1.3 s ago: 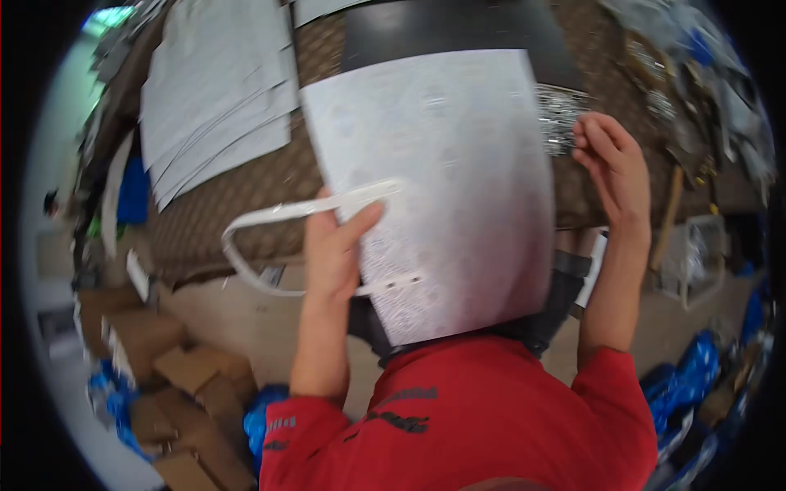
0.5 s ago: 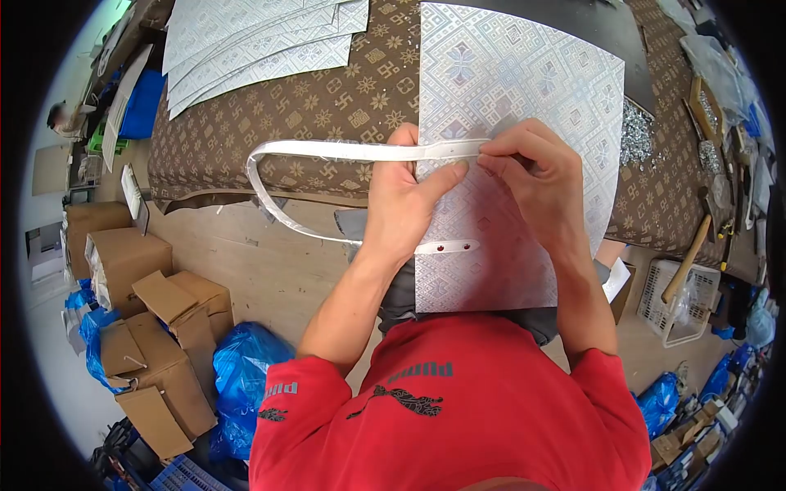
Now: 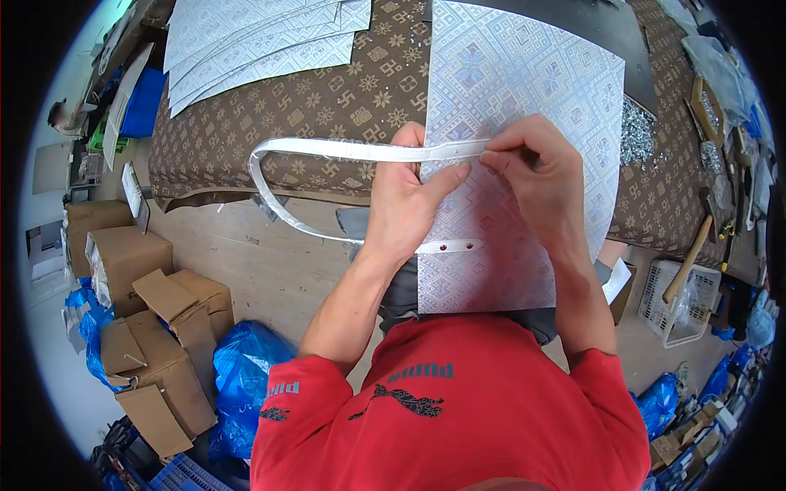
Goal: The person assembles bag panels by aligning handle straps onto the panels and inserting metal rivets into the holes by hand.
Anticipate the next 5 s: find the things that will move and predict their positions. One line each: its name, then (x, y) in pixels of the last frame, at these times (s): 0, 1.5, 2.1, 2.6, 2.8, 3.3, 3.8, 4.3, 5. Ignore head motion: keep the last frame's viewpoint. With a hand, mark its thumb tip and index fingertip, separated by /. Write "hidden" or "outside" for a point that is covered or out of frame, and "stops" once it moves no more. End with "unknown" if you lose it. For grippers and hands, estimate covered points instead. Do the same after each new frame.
white patterned bag panel with handle strap: (518, 160) (486, 147) (492, 152) (492, 153) (494, 152) (509, 148) (512, 153) (487, 144) outside
left hand: (466, 169)/(448, 154) (444, 149)/(430, 112) (450, 151)/(436, 114) (450, 150)/(439, 111) (451, 149)/(439, 113) (458, 155)/(441, 139) (456, 158)/(436, 151) (399, 176)/(393, 130) (258, 88)/(241, 67)
right hand: (494, 157)/(501, 148) (660, 131)/(654, 128) (609, 110)/(601, 95) (535, 94)/(521, 84) (520, 98)/(506, 95) (470, 143)/(468, 134) (459, 143)/(459, 131) (616, 82)/(615, 65) (639, 2)/(625, 1)

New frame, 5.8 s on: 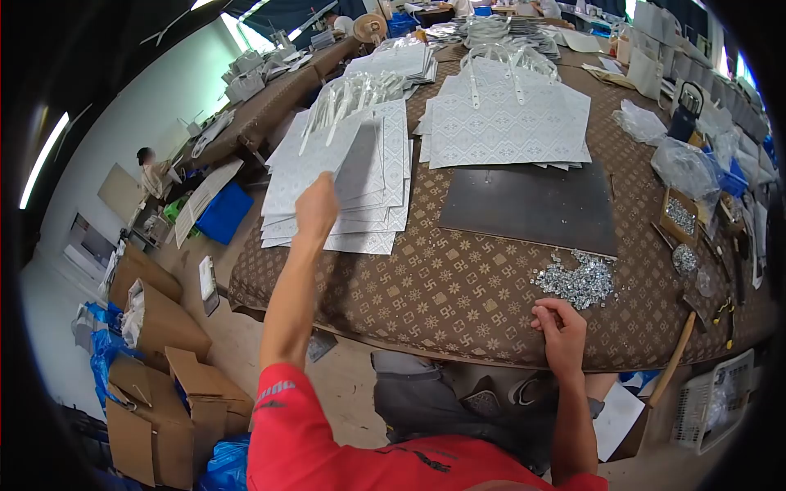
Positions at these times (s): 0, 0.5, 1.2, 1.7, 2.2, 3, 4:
white patterned bag panel with handle strap: (309, 166) (418, 319) (488, 389) (534, 393) (523, 398) (538, 400) (528, 404)
left hand: (333, 187)/(331, 180) (426, 372)/(425, 343) (404, 341)/(394, 339) (479, 371)/(477, 370) (482, 369)/(478, 367) (481, 377)/(492, 369) (477, 381)/(484, 378)
right hand: (540, 311)/(538, 304) (498, 309)/(504, 281) (637, 287)/(639, 285) (540, 343)/(540, 346) (490, 369)/(490, 370) (609, 312)/(611, 308) (541, 366)/(540, 361)

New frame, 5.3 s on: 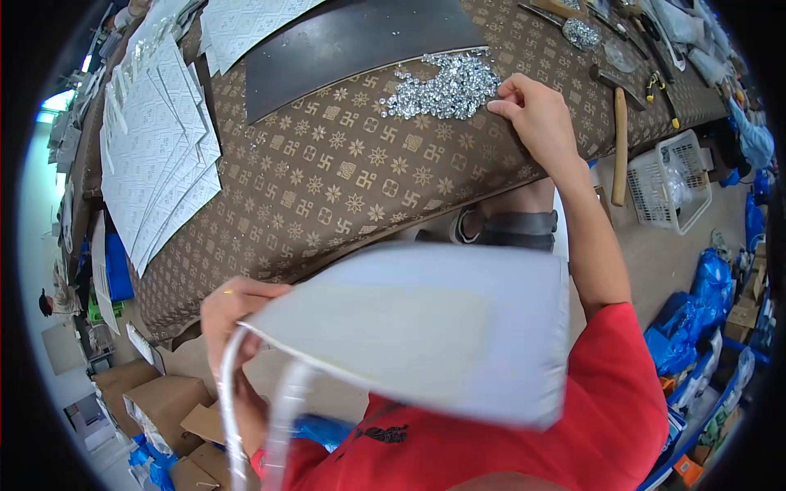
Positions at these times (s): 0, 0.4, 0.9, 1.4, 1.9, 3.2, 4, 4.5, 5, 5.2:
white patterned bag panel with handle strap: (424, 329) (283, 200) (255, 217) (285, 195) (301, 201) (269, 209) (291, 192) (278, 251) (266, 242) (272, 240)
left hand: (291, 329)/(282, 317) (240, 267)/(220, 249) (269, 272)/(245, 257) (278, 262)/(264, 256) (280, 259)/(262, 245) (287, 276)/(273, 265) (297, 273)/(285, 275) (217, 307)/(216, 305) (215, 237)/(183, 240) (234, 212)/(201, 222)
right hand: (500, 101)/(508, 96) (503, 97)/(507, 88) (301, 248)/(294, 237) (293, 245)/(289, 232) (431, 115)/(427, 98) (288, 270)/(286, 261) (292, 269)/(289, 256) (509, 75)/(509, 66) (512, 75)/(514, 71) (515, 76)/(519, 73)

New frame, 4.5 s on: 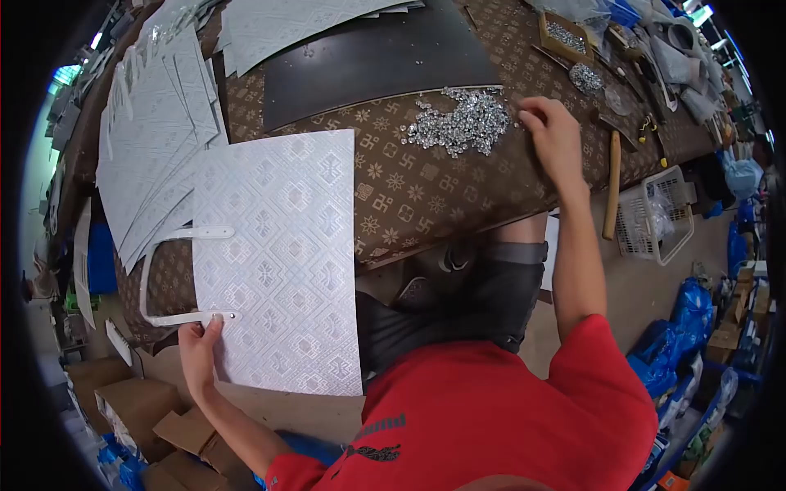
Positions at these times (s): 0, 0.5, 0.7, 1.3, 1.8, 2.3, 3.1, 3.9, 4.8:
white patterned bag panel with handle strap: (280, 264) (274, 254) (279, 252) (273, 256) (379, 345) (422, 363) (400, 333) (358, 311) (388, 352)
left hand: (213, 316)/(212, 313) (221, 242)/(185, 241) (244, 219)/(205, 225) (227, 245)/(189, 241) (325, 321)/(314, 326) (372, 353)/(348, 333) (381, 336)/(381, 323) (331, 304)/(341, 295) (341, 337)/(337, 339)
right hand: (523, 116)/(524, 108) (525, 116)/(527, 112) (527, 117)/(531, 114) (538, 106)/(543, 110) (463, 178)/(455, 173) (381, 336)/(371, 328) (417, 287)/(407, 267) (526, 114)/(525, 110) (367, 325)/(365, 320)

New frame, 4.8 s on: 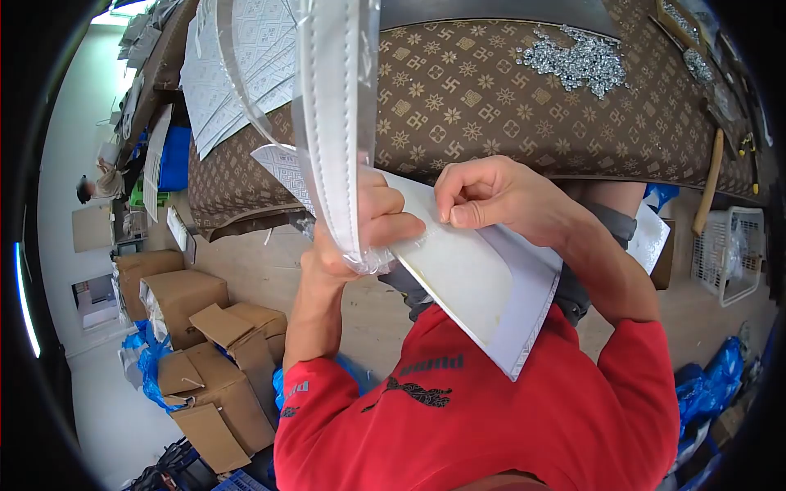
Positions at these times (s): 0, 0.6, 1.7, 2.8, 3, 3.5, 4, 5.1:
white patterned bag panel with handle strap: (461, 260) (480, 285) (426, 142) (423, 120) (421, 132) (425, 118) (449, 124) (413, 120)
left hand: (414, 234)/(410, 230) (423, 257)/(426, 245) (363, 162)/(343, 142) (374, 156)/(352, 136) (359, 155)/(339, 135) (356, 142)/(340, 120) (359, 131)/(352, 129) (372, 140)/(363, 132)
right hand: (448, 223)/(446, 218) (454, 241)/(458, 217) (542, 55)/(543, 53) (486, 95)/(488, 74) (577, 72)/(580, 57) (582, 71)/(591, 66) (600, 48)/(608, 54) (377, 138)/(370, 130)

